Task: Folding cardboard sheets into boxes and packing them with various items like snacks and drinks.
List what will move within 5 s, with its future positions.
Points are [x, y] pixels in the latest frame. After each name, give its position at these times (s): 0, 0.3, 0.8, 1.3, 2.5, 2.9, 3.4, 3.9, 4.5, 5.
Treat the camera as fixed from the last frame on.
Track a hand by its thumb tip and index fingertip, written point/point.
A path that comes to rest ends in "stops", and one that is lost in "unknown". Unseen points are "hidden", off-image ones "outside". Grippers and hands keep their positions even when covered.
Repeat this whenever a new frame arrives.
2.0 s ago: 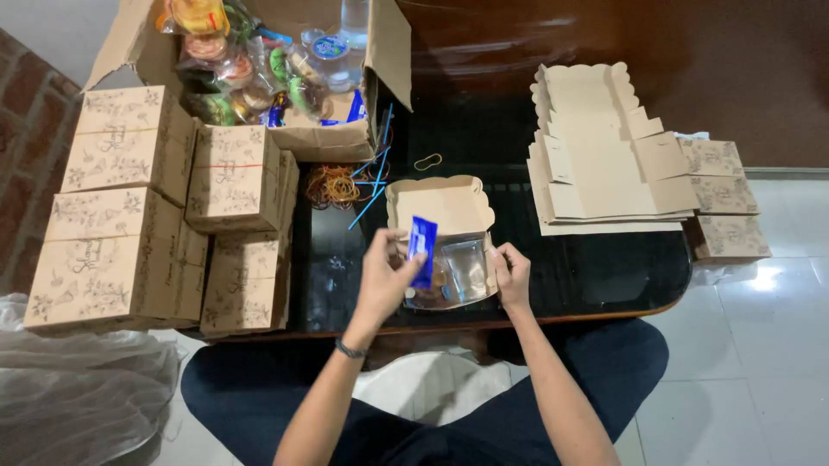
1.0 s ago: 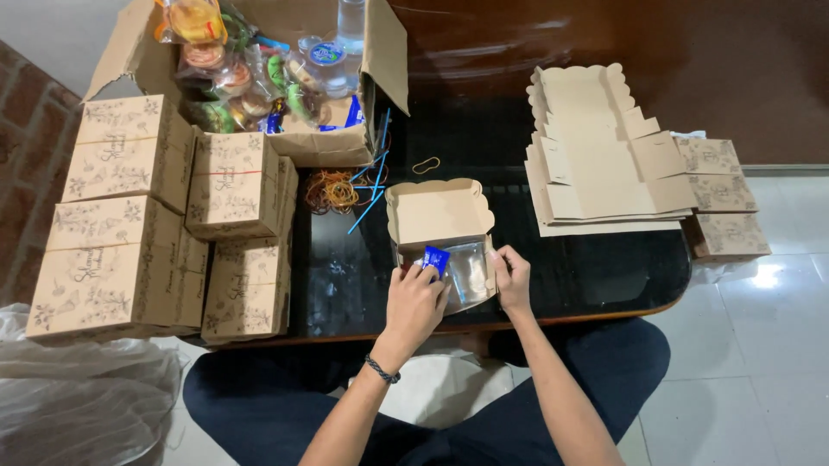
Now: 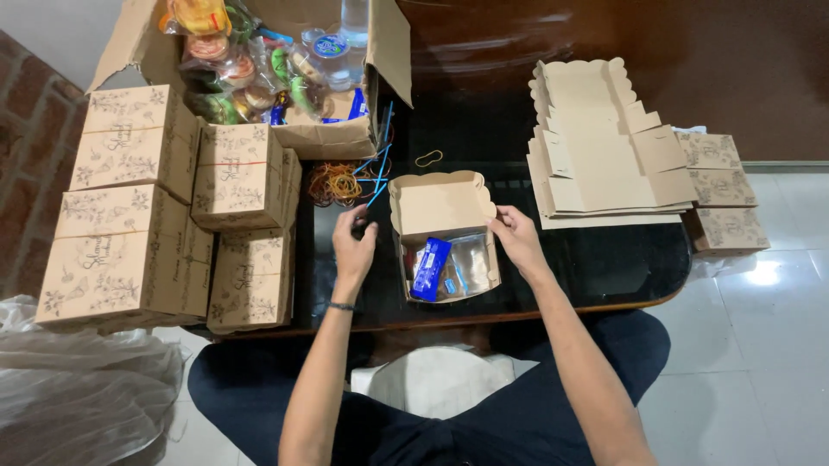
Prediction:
floral printed cardboard snack box: [444, 237] [444, 236] [444, 236] [445, 235] [450, 248] [449, 261] [452, 268] [453, 270] [454, 249] [456, 246]
thin blue straw: [374, 198] [371, 199] [349, 231] [355, 235] [454, 284] [454, 284] hidden hidden hidden hidden
left hand: [374, 225]/[366, 206] [349, 223]/[349, 224] [355, 257]/[349, 260] [352, 266]/[352, 263] [394, 243]/[403, 224] [389, 256]/[405, 235] [412, 302]/[413, 264] [420, 314]/[421, 269] [419, 288]/[431, 251] [422, 280]/[433, 245]
right hand: [482, 218]/[484, 207] [479, 221]/[480, 210] [480, 221]/[481, 209] [484, 220]/[483, 209] [496, 231]/[484, 219] [488, 245]/[482, 228] [495, 284]/[484, 251] [485, 304]/[484, 259] [484, 282]/[483, 240] [478, 279]/[484, 232]

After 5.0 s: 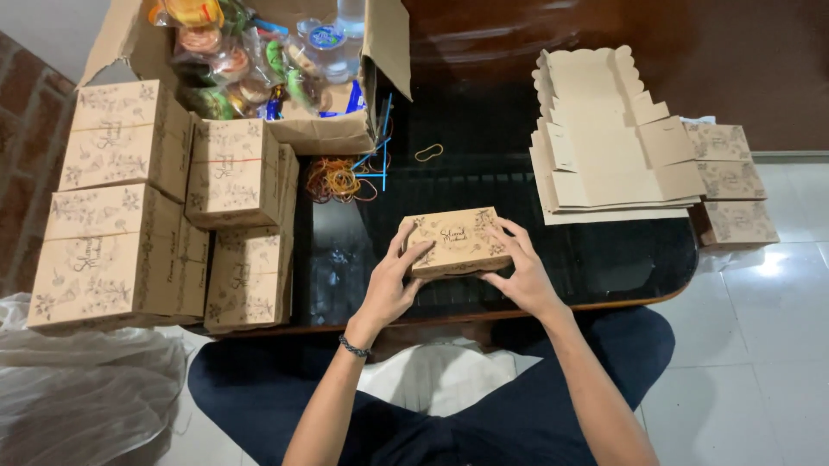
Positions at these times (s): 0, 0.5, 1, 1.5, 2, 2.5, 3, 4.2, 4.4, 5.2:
left hand: [421, 278]/[433, 243] [422, 285]/[429, 253] [432, 282]/[426, 252] [445, 278]/[449, 252] [444, 275]/[450, 255] [441, 277]/[451, 257] [434, 278]/[447, 262] [444, 274]/[453, 254] [441, 274]/[450, 256] [459, 283]/[454, 257]
right hand: [479, 277]/[485, 229] [483, 279]/[483, 244] [480, 281]/[483, 246] [464, 277]/[473, 249] [460, 274]/[473, 248] [461, 275]/[473, 246] [464, 278]/[469, 248] [467, 274]/[462, 255] [467, 272]/[460, 258] [460, 279]/[459, 260]

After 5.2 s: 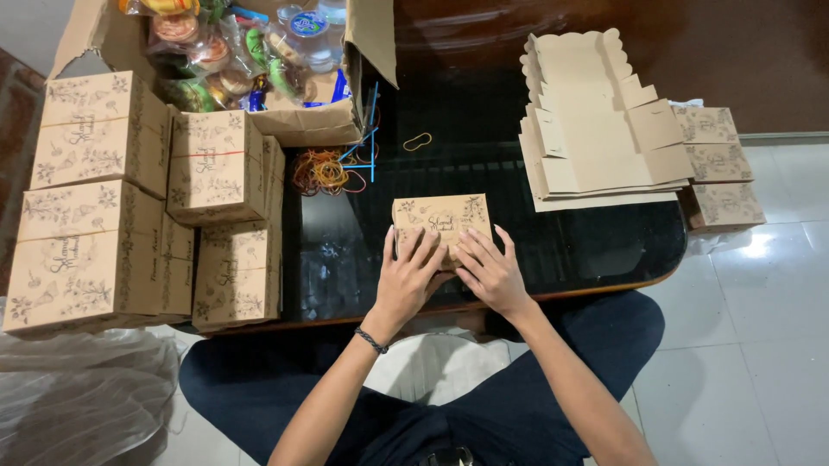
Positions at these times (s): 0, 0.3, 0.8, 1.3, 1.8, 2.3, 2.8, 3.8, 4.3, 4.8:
floral printed cardboard snack box: [440, 229] [442, 228] [442, 228] [442, 228] [443, 225] [438, 227] [438, 226] [439, 252] [444, 238] [440, 250]
left hand: [451, 272]/[445, 245] [442, 261]/[449, 243] [440, 264]/[447, 242] [418, 266]/[428, 244] [420, 246]/[394, 221] [416, 250]/[405, 221] [447, 233]/[441, 202] [426, 273]/[402, 238] [416, 169]/[414, 158] [422, 211]/[420, 200]
right hand: [452, 267]/[451, 248] [458, 265]/[466, 240] [471, 257]/[475, 253] [466, 251]/[467, 248] [482, 260]/[501, 260] [456, 247]/[458, 218] [439, 228]/[446, 195] [471, 241]/[473, 215] [518, 235]/[501, 216] [467, 235]/[466, 208]

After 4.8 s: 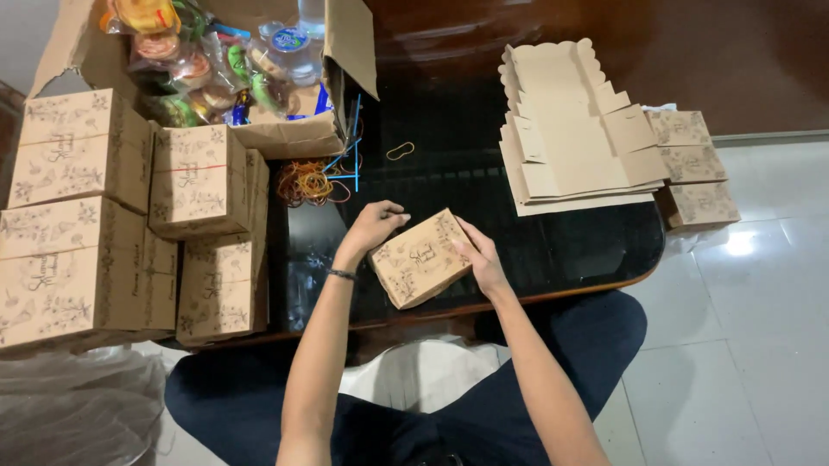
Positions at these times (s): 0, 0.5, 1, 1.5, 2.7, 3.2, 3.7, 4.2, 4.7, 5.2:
floral printed cardboard snack box: [421, 258] [426, 239] [418, 242] [418, 258] [418, 258] [418, 258] [418, 258] [420, 253] [419, 255] [409, 264]
yellow rubber band: [400, 151] [400, 151] [401, 158] [404, 175] [447, 210] [451, 214] [456, 218] [454, 213] [454, 227] [445, 222]
left hand: [406, 220]/[405, 210] [399, 161]/[382, 146] [394, 170]/[393, 171] [406, 189]/[408, 184] [437, 204]/[444, 199] [447, 210]/[456, 204] [428, 208]/[430, 208] [423, 201]/[425, 206] [419, 215]/[418, 217] [416, 221]/[427, 222]
right hand: [450, 242]/[449, 216] [484, 224]/[464, 217] [469, 225]/[454, 222] [493, 208]/[495, 194] [452, 222]/[469, 195] [450, 217]/[461, 200] [480, 245]/[469, 231] [464, 273]/[479, 231] [458, 278]/[467, 236] [452, 281]/[463, 237]

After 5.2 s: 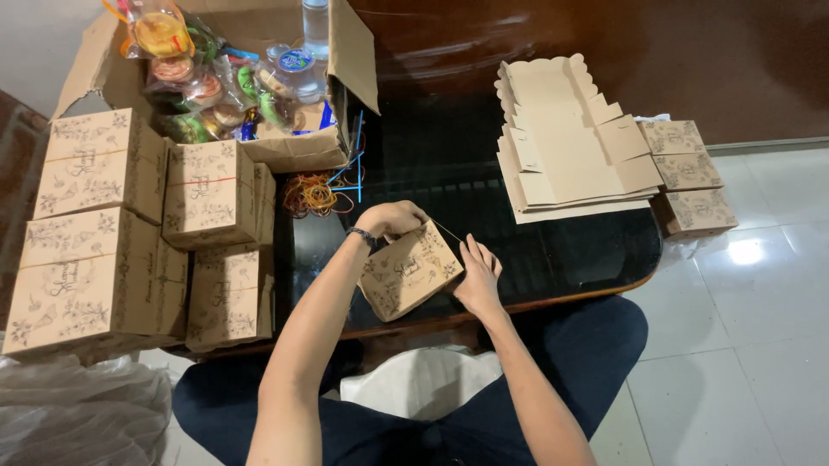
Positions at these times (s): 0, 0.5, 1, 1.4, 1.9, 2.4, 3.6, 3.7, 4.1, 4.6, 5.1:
floral printed cardboard snack box: [409, 269] [410, 269] [415, 263] [423, 263] [428, 252] [421, 250] [425, 253] stops
yellow rubber band: [444, 229] [448, 224] [439, 223] [433, 232] [427, 232] [421, 235] [424, 238] [424, 243] [424, 249] stops
left hand: [417, 229]/[427, 231] [412, 224]/[430, 221] [403, 227]/[422, 210] [401, 234]/[415, 223] [396, 225]/[404, 220] [395, 242]/[378, 212] [386, 251]/[395, 238] [389, 252]/[398, 250] [386, 257]/[397, 264] [408, 270]/[391, 240] [390, 259]/[387, 248]
right hand: [453, 288]/[463, 245] [445, 285]/[469, 232] [444, 247]/[441, 226] [463, 240]/[455, 236] [457, 210]/[442, 209] [433, 246]/[445, 206] [467, 241]/[454, 230] [471, 241]/[457, 237] [468, 246]/[455, 243] [451, 267]/[449, 234] [448, 259]/[453, 243]

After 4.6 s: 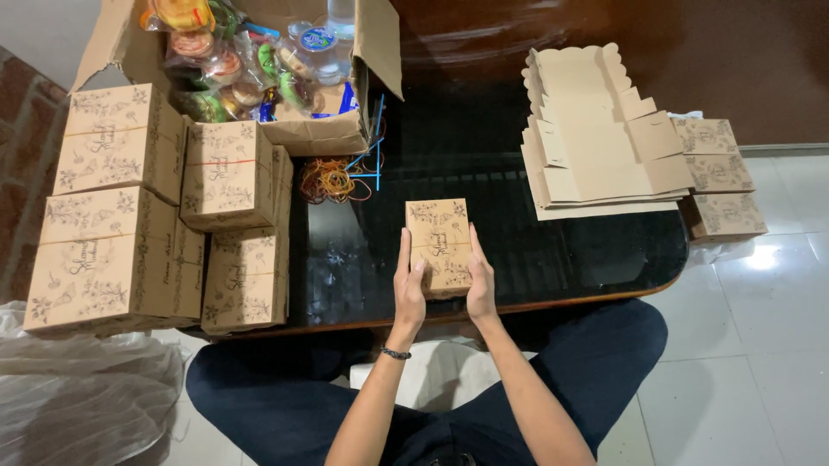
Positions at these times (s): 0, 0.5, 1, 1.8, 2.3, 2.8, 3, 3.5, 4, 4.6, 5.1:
floral printed cardboard snack box: [439, 247] [444, 248] [438, 236] [249, 285] [219, 278] stops
yellow rubber band: [439, 243] [443, 243] [446, 229] [247, 283] [214, 275] stops
left hand: [423, 260]/[407, 229] [405, 249]/[401, 236] [378, 262]/[387, 244] [374, 265]/[387, 244] [376, 264]/[393, 245] [375, 262]/[394, 245] [380, 264]/[396, 252] [376, 262]/[398, 246] stops
right hand: [467, 259]/[467, 226] [464, 251]/[469, 234] [465, 241]/[464, 226] [277, 297]/[300, 253] [239, 283]/[268, 258] [274, 267]/[288, 249] [401, 238]/[405, 224] [541, 205]/[576, 177] [546, 201]/[568, 185] [548, 202]/[569, 187] [552, 195]/[566, 189]

